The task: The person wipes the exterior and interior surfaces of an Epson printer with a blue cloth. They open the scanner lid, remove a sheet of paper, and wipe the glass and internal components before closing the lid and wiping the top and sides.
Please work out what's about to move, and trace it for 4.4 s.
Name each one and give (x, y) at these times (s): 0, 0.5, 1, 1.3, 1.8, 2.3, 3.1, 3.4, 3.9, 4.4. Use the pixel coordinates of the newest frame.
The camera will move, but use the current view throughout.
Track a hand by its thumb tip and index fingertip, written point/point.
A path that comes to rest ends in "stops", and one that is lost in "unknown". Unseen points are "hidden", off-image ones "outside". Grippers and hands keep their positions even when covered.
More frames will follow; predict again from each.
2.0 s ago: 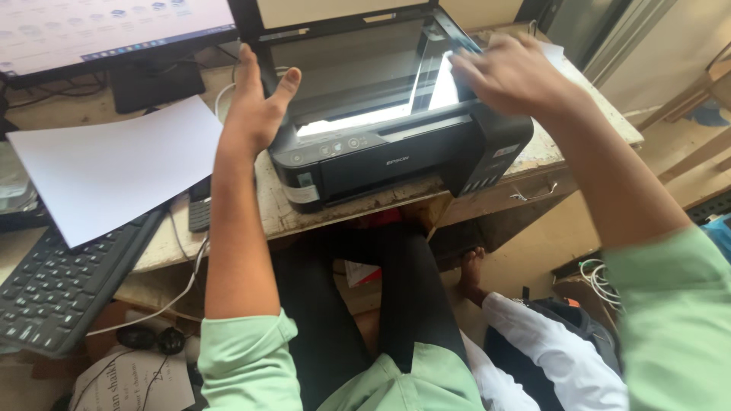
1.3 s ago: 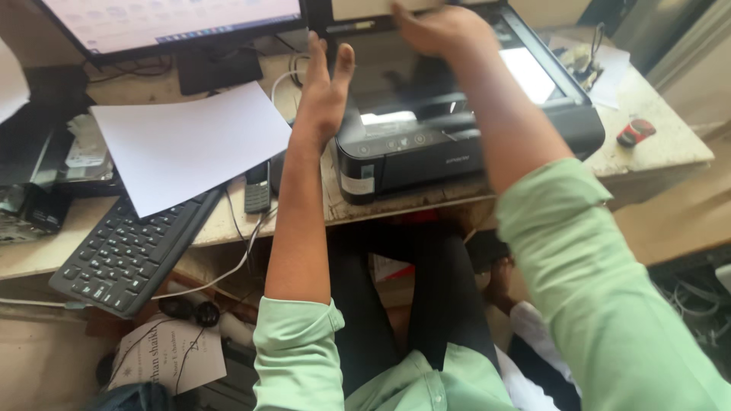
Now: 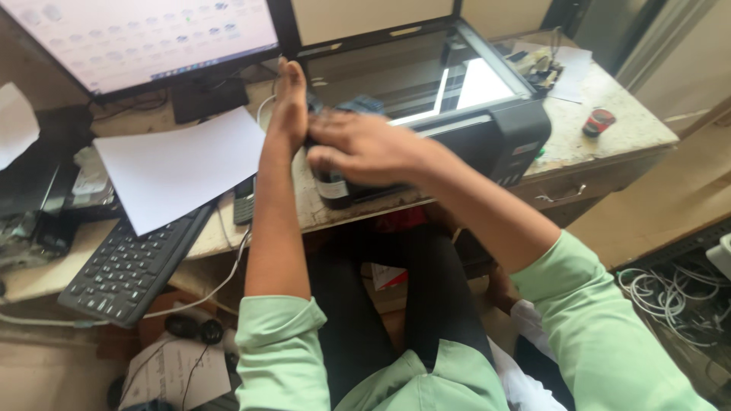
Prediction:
small blue cloth: (356, 110) (503, 108) (419, 121) (515, 116) (492, 182) (491, 166) (514, 94) (504, 66) (501, 70) (511, 64)
white sheet of paper: (177, 167) (177, 167) (177, 167) (177, 167) (177, 167) (177, 167) (184, 161) (192, 156) (230, 114) (398, 43)
left hand: (290, 64)/(280, 58) (296, 68)/(278, 60) (301, 67)/(278, 61) (312, 73)/(279, 59) (313, 81)/(282, 58) (279, 68)/(281, 52) (255, 181)/(238, 145) (232, 198)/(218, 166) (203, 136)/(204, 122) (393, 111)/(400, 111)
right hand: (315, 157)/(315, 125) (446, 182)/(460, 108) (363, 203)/(384, 128) (459, 164)/(467, 120) (431, 207)/(443, 196) (460, 179)/(483, 167) (482, 106)/(502, 93) (518, 28)/(515, 42) (514, 33)/(513, 47) (533, 26)/(528, 47)

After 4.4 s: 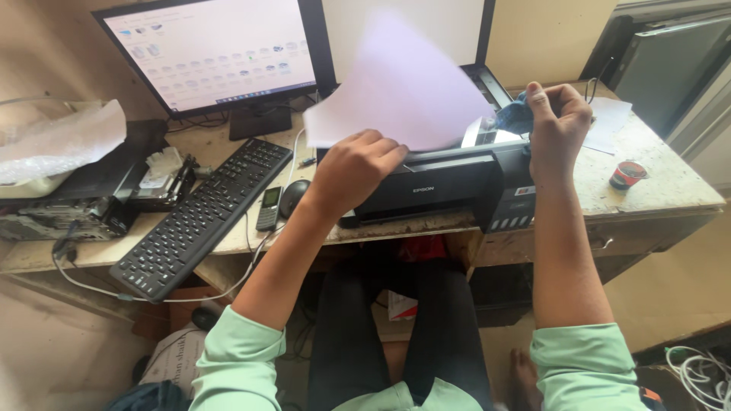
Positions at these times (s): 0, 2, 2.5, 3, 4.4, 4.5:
small blue cloth: (514, 115) (523, 123) (596, 148) (500, 143) (496, 144) (501, 139)
white sheet of paper: (396, 91) (411, 119) stops
right hand: (535, 83)/(532, 101) (549, 91)/(544, 104) (658, 119)/(641, 139) (474, 151)/(485, 129) (488, 131)/(495, 127) (512, 118)/(510, 122)

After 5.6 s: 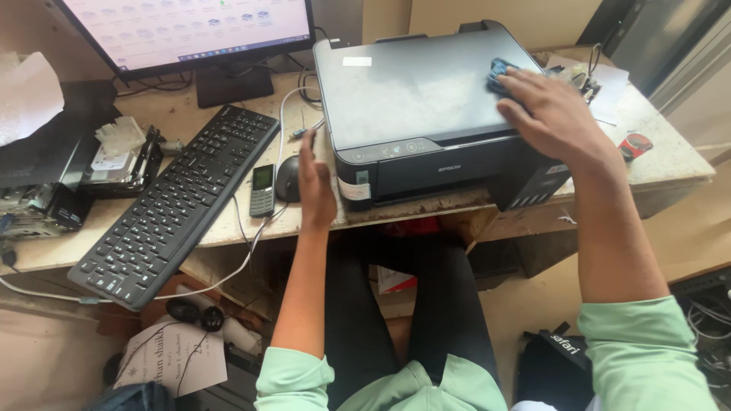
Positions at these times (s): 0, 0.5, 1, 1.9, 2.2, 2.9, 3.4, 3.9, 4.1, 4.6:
small blue cloth: (500, 75) (363, 48) (425, 108) (372, 204) (475, 194) (466, 208) (516, 181) (507, 203) (502, 218) (346, 182)
left hand: (318, 164)/(311, 129) (321, 156)/(324, 127) (323, 145)/(330, 127) (315, 150)/(320, 133) (314, 157)/(319, 131) (315, 156)/(324, 132) (310, 147)/(316, 128) (332, 148)/(327, 127) (335, 148)/(330, 125) (316, 156)/(331, 140)
right hand: (500, 103)/(504, 72) (317, 74)/(339, 44) (399, 151)/(406, 124) (351, 256)/(358, 209) (431, 222)/(452, 189) (477, 227)/(463, 220) (458, 218)/(502, 184) (511, 223)/(497, 218) (515, 220)/(506, 219) (347, 220)/(348, 185)

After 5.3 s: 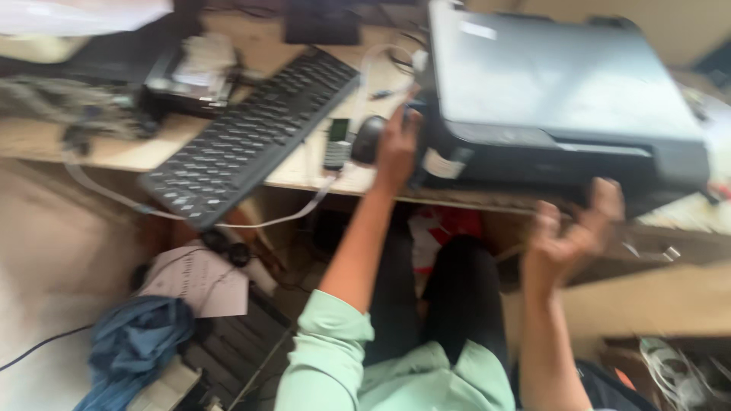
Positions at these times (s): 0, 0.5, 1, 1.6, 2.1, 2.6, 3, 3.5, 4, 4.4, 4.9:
small blue cloth: (413, 126) (418, 124) (404, 150) (410, 118) (413, 118) (412, 109) (406, 105) (409, 119) (385, 76) (407, 109) (398, 82)
black Epson printer: (560, 114) (563, 114) (564, 130) stops
left hand: (413, 109)/(414, 91) (415, 103)/(418, 86) (383, 115)/(388, 109) (417, 111)/(414, 105) (417, 135)/(421, 124) (408, 137)/(418, 120) (395, 106)/(405, 113) (403, 120)/(413, 124) (378, 74)/(384, 72) (420, 117)/(414, 116) (395, 94)/(402, 74)
right hand: (532, 199)/(586, 174) (571, 163)/(640, 124) (633, 103)/(652, 83) (569, 93)/(588, 73) (561, 96)/(581, 75) (561, 94)/(583, 73) (560, 98)/(581, 73) (537, 103)/(560, 73) (544, 102)/(571, 69) (545, 104)/(569, 73) (534, 112)/(565, 77)

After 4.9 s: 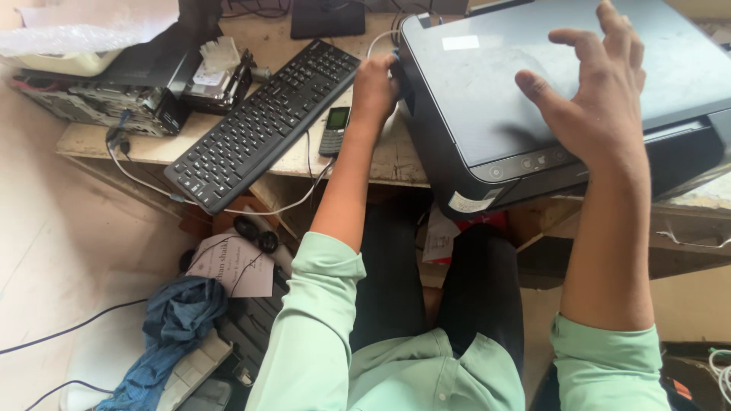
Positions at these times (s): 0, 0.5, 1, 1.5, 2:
small blue cloth: (396, 66) (400, 85) (399, 63) (408, 96) (402, 88)
left hand: (394, 78)/(400, 58) (408, 81)/(405, 77) (383, 67)/(398, 64) (412, 105)/(409, 96) (401, 101)/(411, 88)

